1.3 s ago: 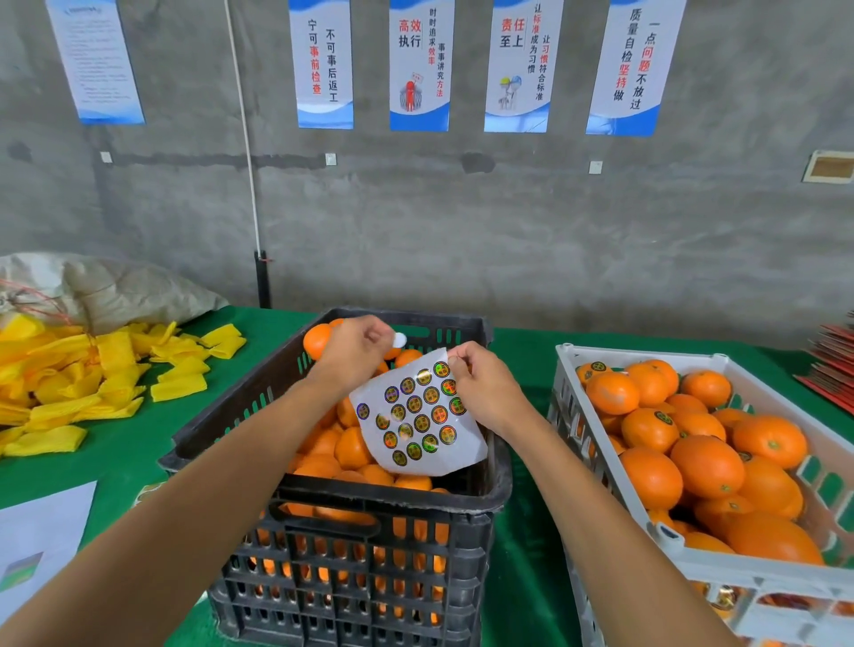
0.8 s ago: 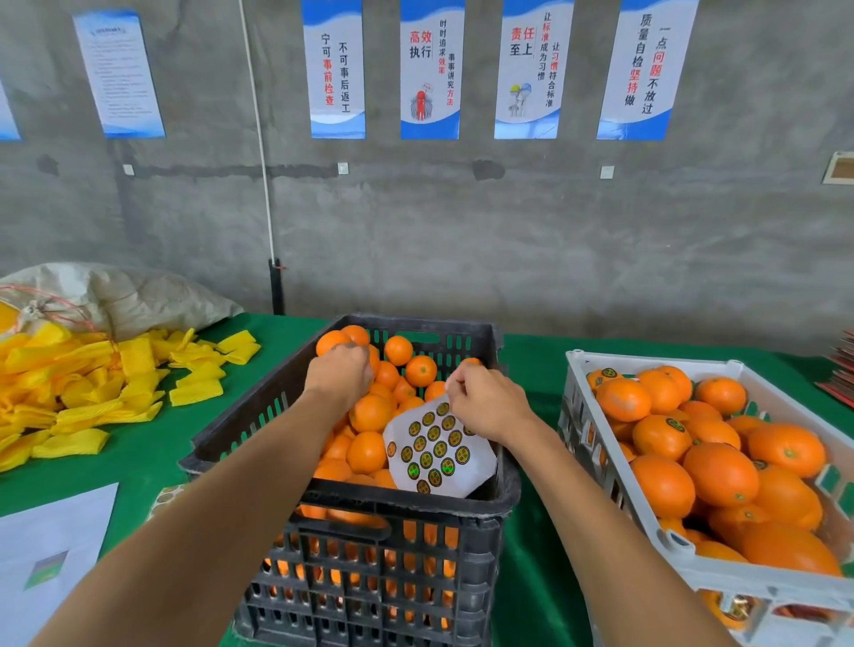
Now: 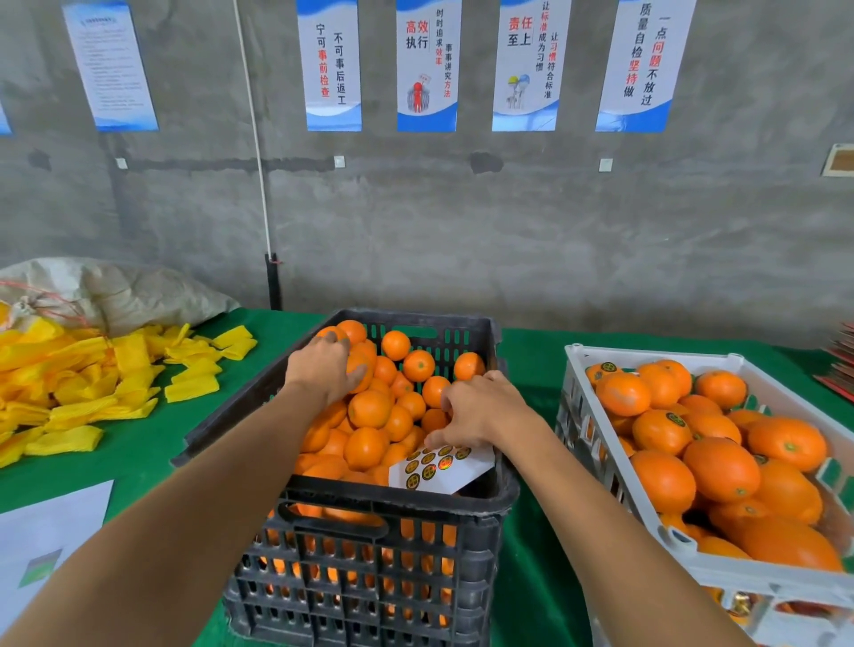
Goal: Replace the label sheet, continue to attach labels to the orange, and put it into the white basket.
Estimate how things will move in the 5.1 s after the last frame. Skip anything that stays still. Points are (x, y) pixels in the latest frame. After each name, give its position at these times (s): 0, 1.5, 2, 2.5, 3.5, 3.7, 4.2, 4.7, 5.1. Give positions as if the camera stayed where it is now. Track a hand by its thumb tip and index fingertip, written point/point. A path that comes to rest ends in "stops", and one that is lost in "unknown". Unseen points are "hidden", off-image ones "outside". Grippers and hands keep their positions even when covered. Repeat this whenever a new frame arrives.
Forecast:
white sheet of round labels: (443, 468) (458, 341) (458, 341) (459, 340) (434, 355) (428, 368) (434, 389) (429, 389) (424, 398)
orange: (355, 367) (420, 326) (660, 404) (704, 522) stops
left hand: (366, 364)/(345, 349) (432, 348)/(410, 301) (657, 435)/(687, 365) (474, 316)/(469, 299) (421, 345)/(416, 323) (442, 339)/(451, 329) (428, 336)/(440, 335) (394, 341)/(396, 353) (363, 406)/(362, 403)
right hand: (422, 433)/(450, 418) (473, 363)/(486, 359) unknown

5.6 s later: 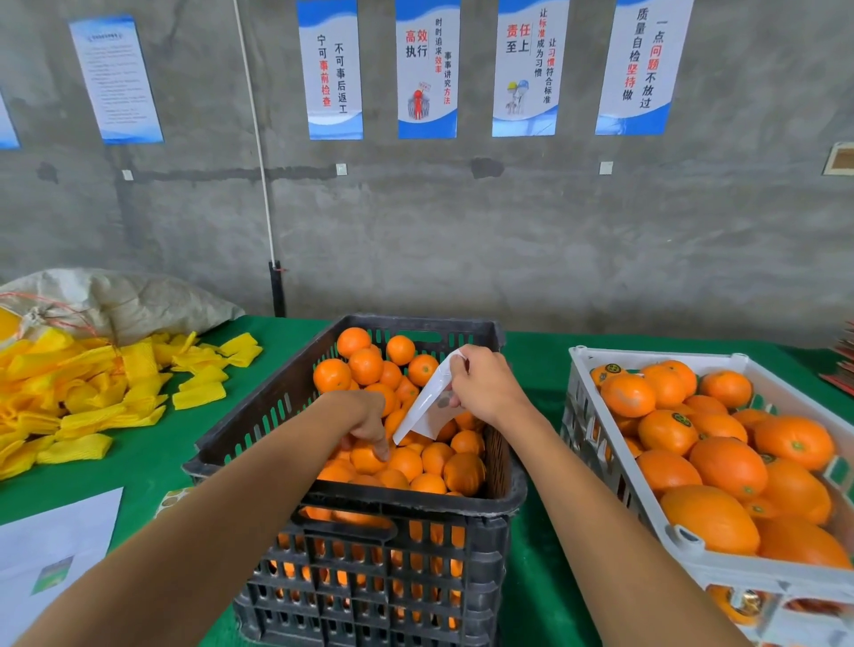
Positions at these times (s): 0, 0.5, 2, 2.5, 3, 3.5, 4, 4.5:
white sheet of round labels: (431, 400) (433, 397) hidden (448, 371) (450, 391) (464, 364) (455, 366) (452, 371)
orange: (368, 455) (373, 444) (720, 396) stops
left hand: (386, 455)/(371, 432) (391, 451)/(377, 423) (628, 319)/(638, 316) (444, 347)/(455, 351) (471, 358)/(477, 335) (472, 360)/(470, 336) (456, 350)/(460, 345) (425, 360)/(428, 362)

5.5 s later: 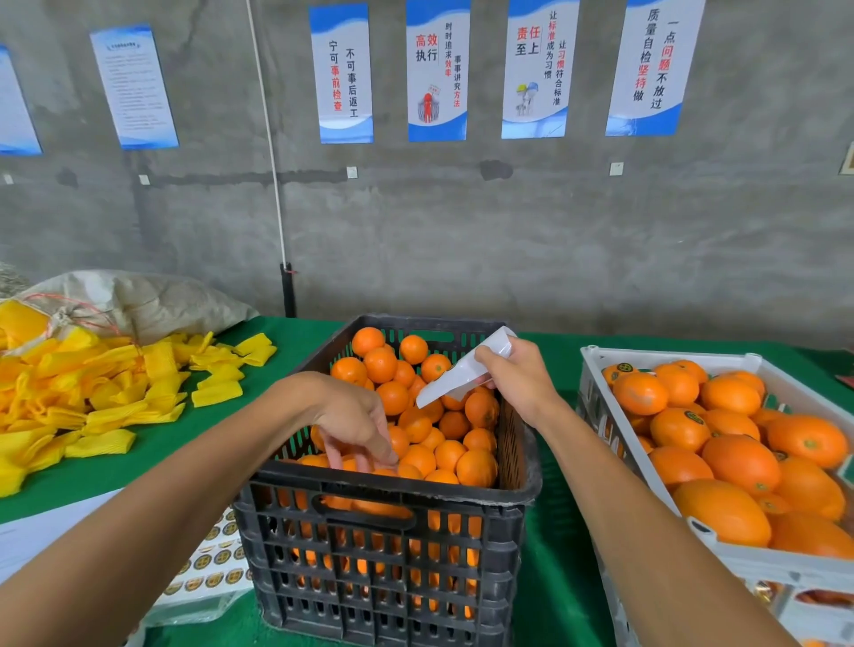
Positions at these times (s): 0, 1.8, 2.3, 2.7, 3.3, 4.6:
white sheet of round labels: (463, 370) (507, 347) (493, 350) (480, 364) (485, 363) (479, 374)
orange: (352, 463) (701, 425) stops
orange: hidden hidden (355, 470) (355, 470) (355, 470) (329, 455)
left hand: (397, 457)/(390, 472) (520, 303)/(524, 291) (467, 361)/(471, 354) (464, 358)/(466, 350) (459, 357)/(469, 357) (372, 464)/(352, 470)
right hand: (481, 349)/(476, 354) (493, 354)/(494, 366) (494, 343)/(487, 351) (492, 344)/(499, 344) (485, 351)/(485, 361) (485, 351)/(483, 358)

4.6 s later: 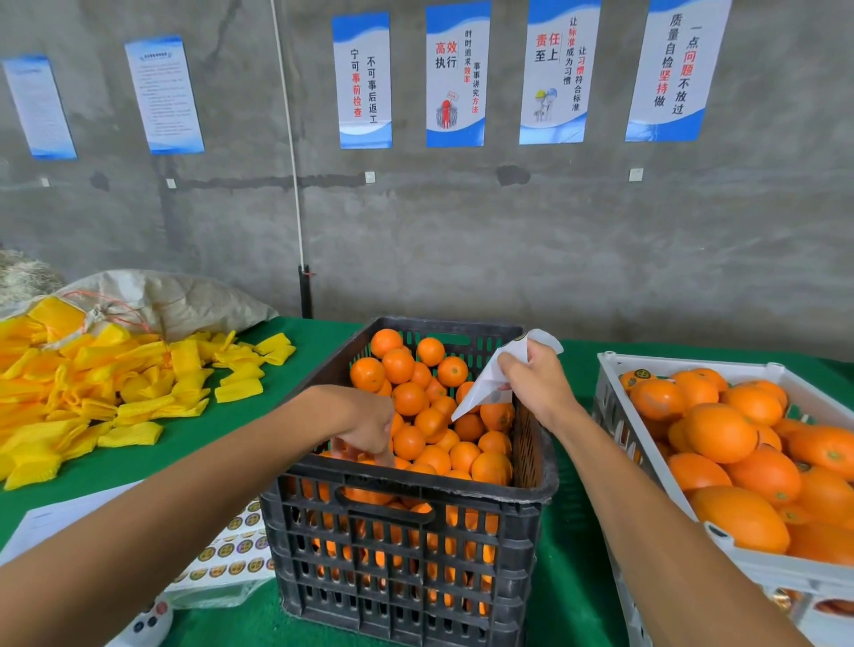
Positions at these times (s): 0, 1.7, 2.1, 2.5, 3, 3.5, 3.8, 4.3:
white sheet of round labels: (496, 376) hidden (479, 351) (480, 351) (487, 372) (467, 388) stops
orange: (350, 451) (791, 411) stops
left hand: (391, 461)/(371, 466) (566, 303)/(575, 301) (470, 336)/(464, 355) (460, 352)/(443, 315) (490, 354)/(503, 335) (477, 351)/(485, 350) (479, 360)/(486, 353) (457, 347)/(466, 346)

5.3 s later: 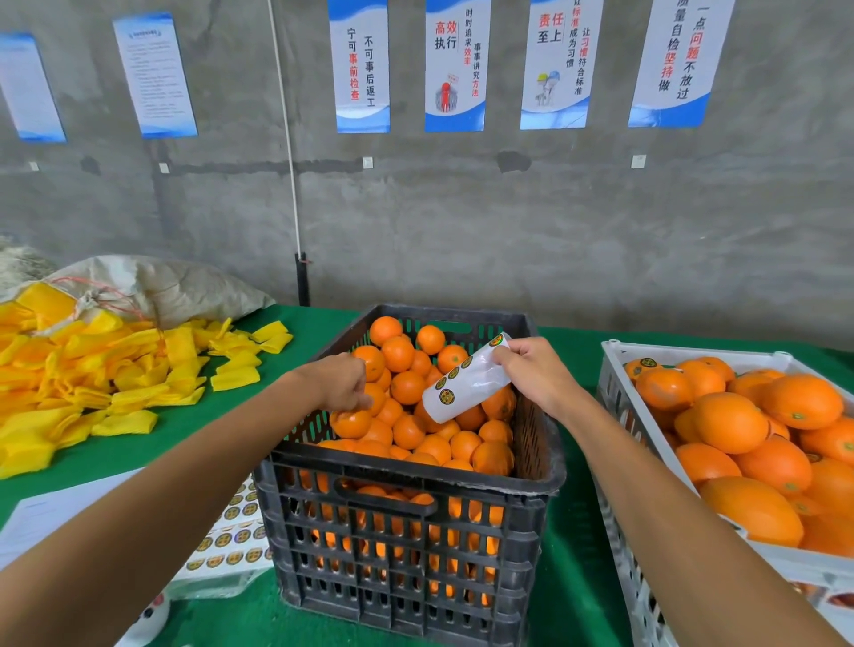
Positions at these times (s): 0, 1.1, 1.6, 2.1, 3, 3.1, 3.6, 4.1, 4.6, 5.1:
white sheet of round labels: (467, 382) (487, 372) (486, 370) (484, 367) (470, 391) (467, 395) (470, 392) (469, 390) (479, 361) (475, 368)
orange: (351, 420) (542, 310) (718, 374) (734, 389) stops
orange: (367, 362) (367, 362) (367, 362) (367, 362) (367, 362) (367, 362) (367, 362) (374, 364) (465, 309) (752, 352)
left hand: (370, 402)/(346, 406) (557, 332)/(542, 294) (742, 367)/(712, 367) (492, 318)/(507, 310) (477, 335)/(487, 341) (453, 328)/(458, 337) (376, 338)/(369, 343) (383, 378)/(381, 346) (473, 326)/(456, 285) (766, 373)/(745, 325)
right hand: (494, 351)/(502, 375) (514, 347)/(499, 341) unknown

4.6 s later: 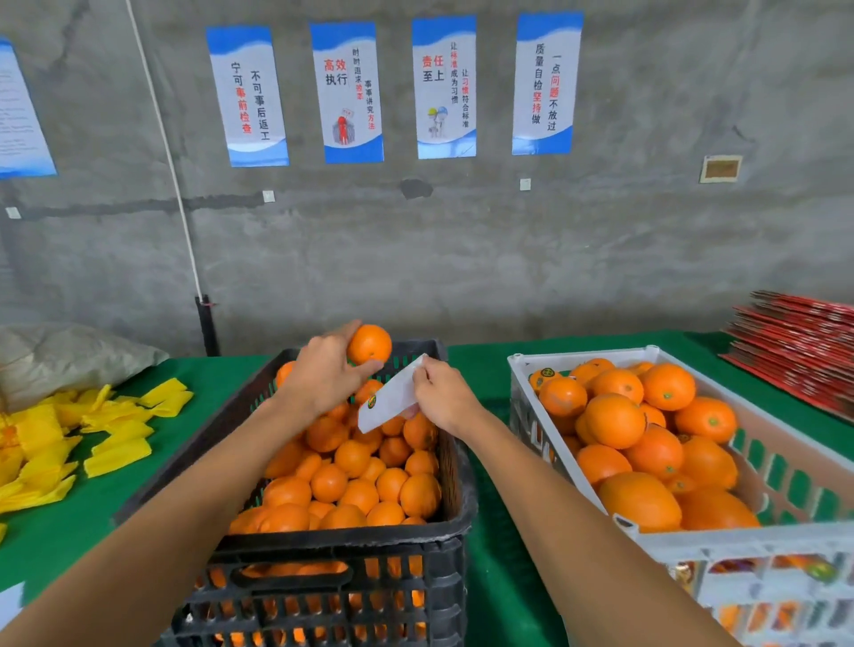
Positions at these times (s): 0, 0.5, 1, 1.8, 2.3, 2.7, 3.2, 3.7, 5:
white sheet of round labels: (391, 396) (388, 405) (385, 414) (412, 376) (405, 382) (403, 379) (405, 380) (384, 392) (414, 386)
orange: (370, 345) (625, 354) (681, 418) stops
orange: hidden hidden hidden hidden hidden hidden hidden (285, 430) (401, 328)
left hand: (379, 362)/(358, 322) (636, 372)/(615, 330) (443, 325)/(453, 314) (363, 374)/(381, 364) (363, 370)/(368, 364) (357, 372)/(363, 370) (356, 371)/(365, 370) (288, 400)/(285, 413) (412, 348)/(393, 312)

